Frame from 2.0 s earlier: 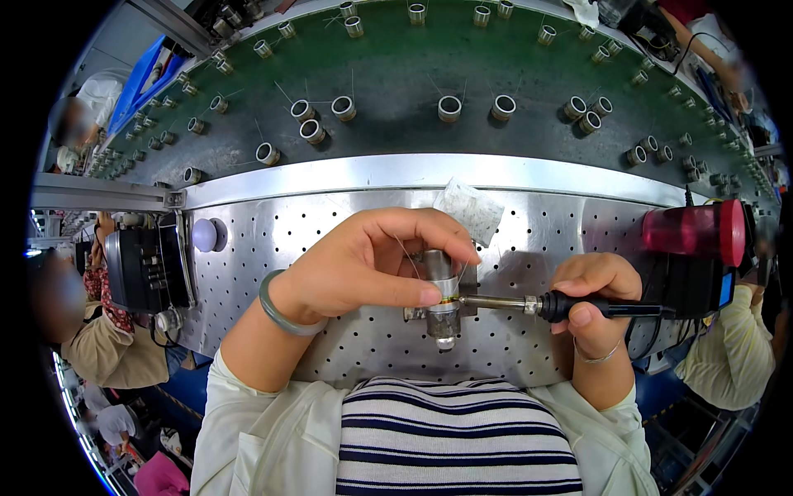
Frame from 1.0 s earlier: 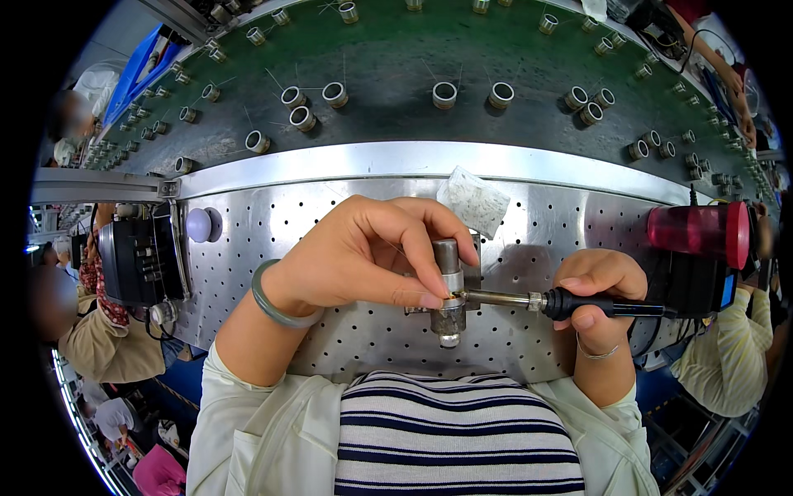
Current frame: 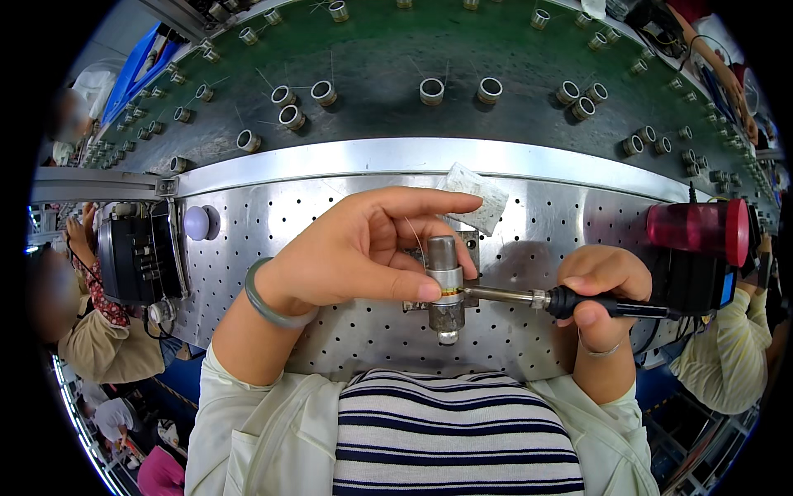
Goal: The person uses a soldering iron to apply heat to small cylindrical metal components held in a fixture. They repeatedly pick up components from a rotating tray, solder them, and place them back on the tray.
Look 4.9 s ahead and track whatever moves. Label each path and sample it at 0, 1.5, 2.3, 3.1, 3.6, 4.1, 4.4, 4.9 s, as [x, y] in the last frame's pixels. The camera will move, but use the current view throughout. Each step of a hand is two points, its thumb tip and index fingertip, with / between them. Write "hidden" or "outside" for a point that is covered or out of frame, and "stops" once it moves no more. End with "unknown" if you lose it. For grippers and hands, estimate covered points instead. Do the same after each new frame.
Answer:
black-handled soldering iron: [567, 301] [577, 291] [575, 301] [577, 295] [600, 286] [606, 267] [603, 253] [605, 261]
small metal cylinder with wire: [446, 281] [460, 278] [466, 277] [469, 277] [476, 274] [226, 71] [217, 88] [214, 90]
small metal cylinder with wire: [283, 95] [283, 95] [283, 95] [283, 95] [283, 95] [283, 95] [283, 95] [352, 117]
left hand: [440, 301]/[474, 204] [451, 294]/[478, 209] [458, 293]/[483, 205] [462, 292]/[482, 204] [469, 287]/[491, 203] [248, 79]/[240, 65] [233, 92]/[232, 74] [331, 135]/[331, 113]
right hand: [568, 315]/[575, 286] [583, 304]/[585, 277] [571, 318]/[581, 286] [574, 311]/[583, 282] [618, 293]/[609, 268] [625, 268]/[616, 252] [620, 253]/[611, 241] [623, 261]/[611, 247]

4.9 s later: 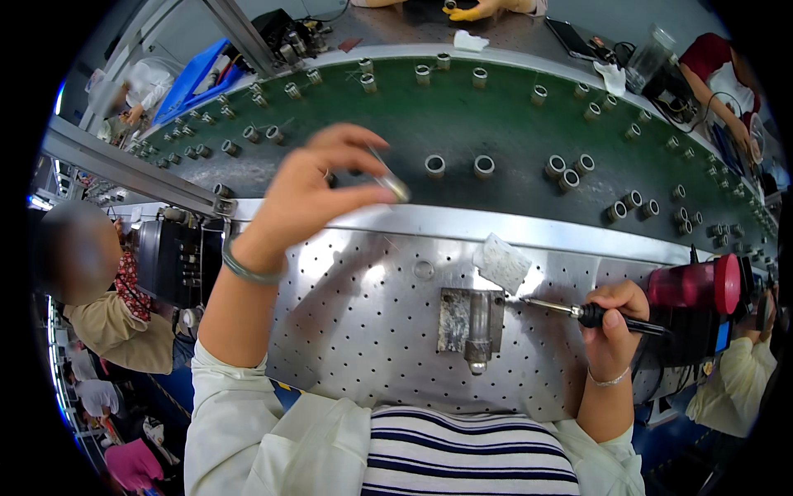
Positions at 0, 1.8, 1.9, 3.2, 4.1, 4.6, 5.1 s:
black-handled soldering iron: [593, 315] [572, 341] [571, 341] [569, 349] [572, 341] [572, 338] [572, 345]
small metal cylinder with wire: [394, 190] [482, 322] stops
left hand: [376, 202]/[377, 183] [468, 343]/[470, 326] [468, 344]/[470, 326] [479, 334]/[505, 265] [474, 336]/[498, 273] stops
right hand: [608, 315]/[600, 304] [574, 351]/[578, 327] [573, 352]/[577, 327] [567, 359]/[576, 336] [573, 354]/[579, 327] [575, 348]/[580, 325] [568, 357]/[577, 332]

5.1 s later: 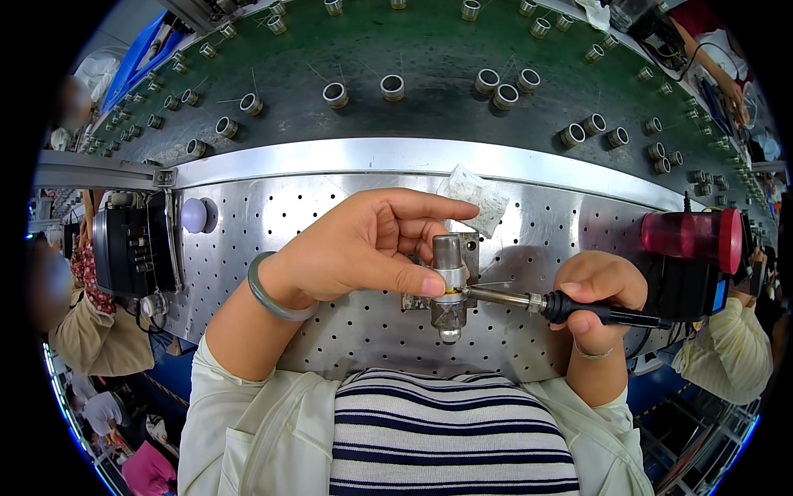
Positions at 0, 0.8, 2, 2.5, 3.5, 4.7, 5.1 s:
black-handled soldering iron: [564, 308] [580, 295] [588, 271] [588, 283] [568, 301] [571, 305] [579, 294]
small metal cylinder with wire: [450, 280] [443, 276] [198, 94] stops
small metal cylinder with wire: [226, 126] [226, 126] [278, 140] [451, 253] [464, 279] stops
left hand: [439, 298]/[469, 213] [443, 282]/[474, 202] [287, 148]/[285, 120] [455, 246]/[462, 229] [448, 297]/[453, 278] [460, 290]/[487, 205] [451, 291]/[479, 207]
right hand: [559, 321]/[570, 292] [592, 304]/[592, 278] [608, 274]/[598, 259] [604, 284]/[597, 268] [575, 309]/[579, 286] [574, 316]/[581, 289] [586, 305]/[589, 279]

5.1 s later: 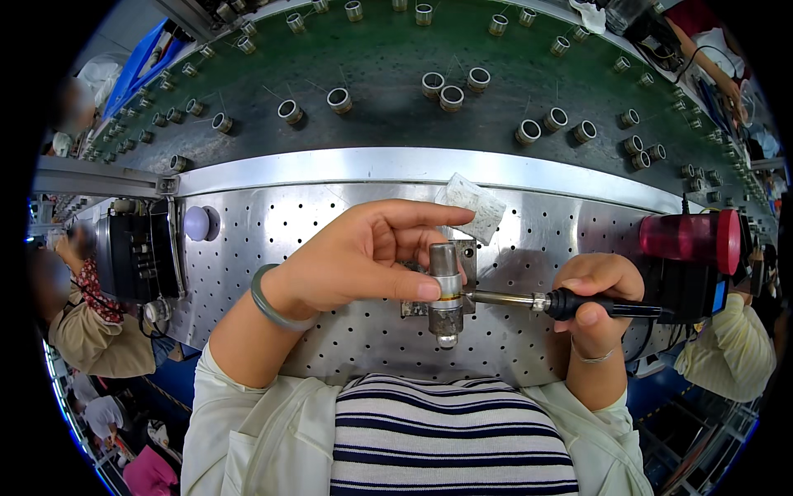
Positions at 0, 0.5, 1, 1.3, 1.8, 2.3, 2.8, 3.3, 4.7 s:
black-handled soldering iron: [567, 304] [566, 303] [561, 309] [562, 309] [571, 306] [590, 282] [589, 279] [594, 280] [567, 308]
small metal cylinder with wire: [446, 289] [450, 288] [451, 288] [453, 288] [456, 287] [203, 66] [203, 91] stops
small metal cylinder with wire: [222, 123] [222, 123] [222, 123] [222, 123] [222, 123] [222, 123] [214, 147] stops
small metal cylinder with wire: [290, 112] [290, 112] [290, 112] [290, 112] [290, 112] [290, 112] [290, 112] [320, 129] [472, 284]
left hand: [433, 302]/[465, 216] [438, 300]/[468, 213] [439, 298]/[467, 214] [447, 299]/[469, 214] [452, 297]/[475, 211] [232, 69]/[224, 58] [222, 130]/[218, 130] [320, 144]/[320, 116] [448, 308]/[449, 289]
right hand: [575, 315]/[578, 288] [569, 316]/[573, 288] [561, 325]/[570, 294] [561, 325]/[571, 296] [575, 315]/[579, 290] [610, 287]/[602, 269] [609, 281]/[600, 266] [612, 280]/[603, 265] [569, 321]/[577, 294]

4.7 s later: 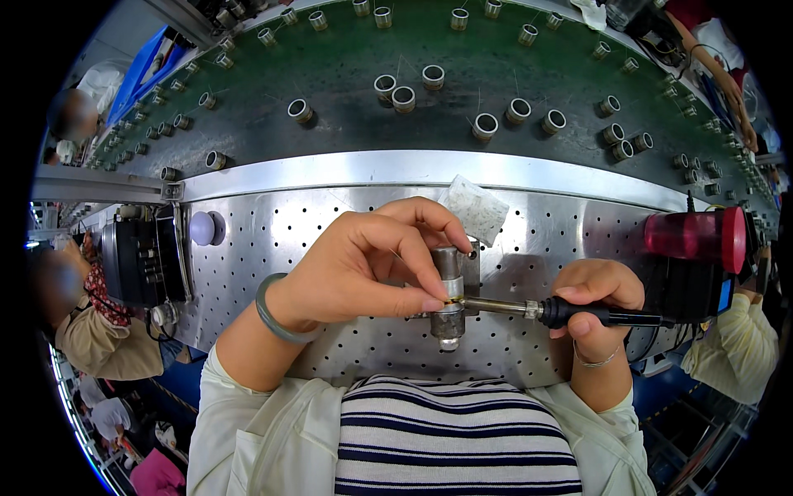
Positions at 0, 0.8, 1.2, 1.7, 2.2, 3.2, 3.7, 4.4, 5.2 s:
black-handled soldering iron: [560, 312] [560, 314] [560, 315] [576, 304] [569, 304] [569, 310] [591, 293] [597, 270] [597, 281]
small metal cylinder with wire: [450, 290] [449, 290] [448, 290] [449, 291] [451, 292] [453, 293] [449, 268] [300, 160] [214, 99]
small metal cylinder with wire: [385, 88] [385, 88] [385, 88] [385, 88] [385, 88] [385, 88] [385, 88] [385, 88] [345, 129]
left hand: [436, 313]/[436, 294] [441, 295]/[475, 220] [441, 296]/[472, 217] [435, 300]/[468, 212] [440, 303]/[468, 218] [447, 303]/[471, 216] [441, 272]/[470, 191] [266, 105]/[262, 92] [348, 156]/[351, 129]
right hand: [562, 326]/[570, 298] [558, 328]/[568, 297] [555, 329]/[567, 300] [587, 314]/[588, 289] [572, 316]/[577, 290] [571, 326]/[579, 295] [609, 296]/[604, 278] [617, 271]/[604, 260] [619, 278]/[607, 267]

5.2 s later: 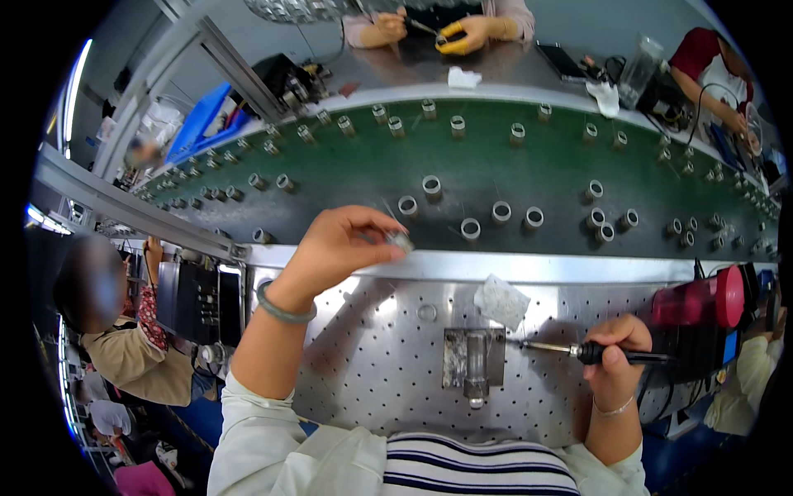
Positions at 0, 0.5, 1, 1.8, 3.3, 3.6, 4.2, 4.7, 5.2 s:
black-handled soldering iron: [592, 353] [584, 359] [575, 373] stops
small metal cylinder with wire: [399, 242] [480, 350] [481, 360] [483, 360] [482, 361] [484, 359] [485, 359] stops
left hand: [397, 253]/[399, 231] [465, 350]/[497, 322] [478, 364]/[505, 327] [473, 379]/[471, 365] [471, 370]/[507, 312] [483, 376]/[516, 308] [481, 370]/[509, 304] [484, 371]/[511, 304] [491, 371]/[516, 305]
right hand: [609, 349]/[603, 341] [597, 355]/[593, 345] [583, 373]/[584, 360] [572, 386]/[577, 363] [580, 381]/[582, 364] [576, 383]/[580, 364] [571, 390]/[580, 365] [571, 390]/[580, 365] [576, 385]/[583, 362]

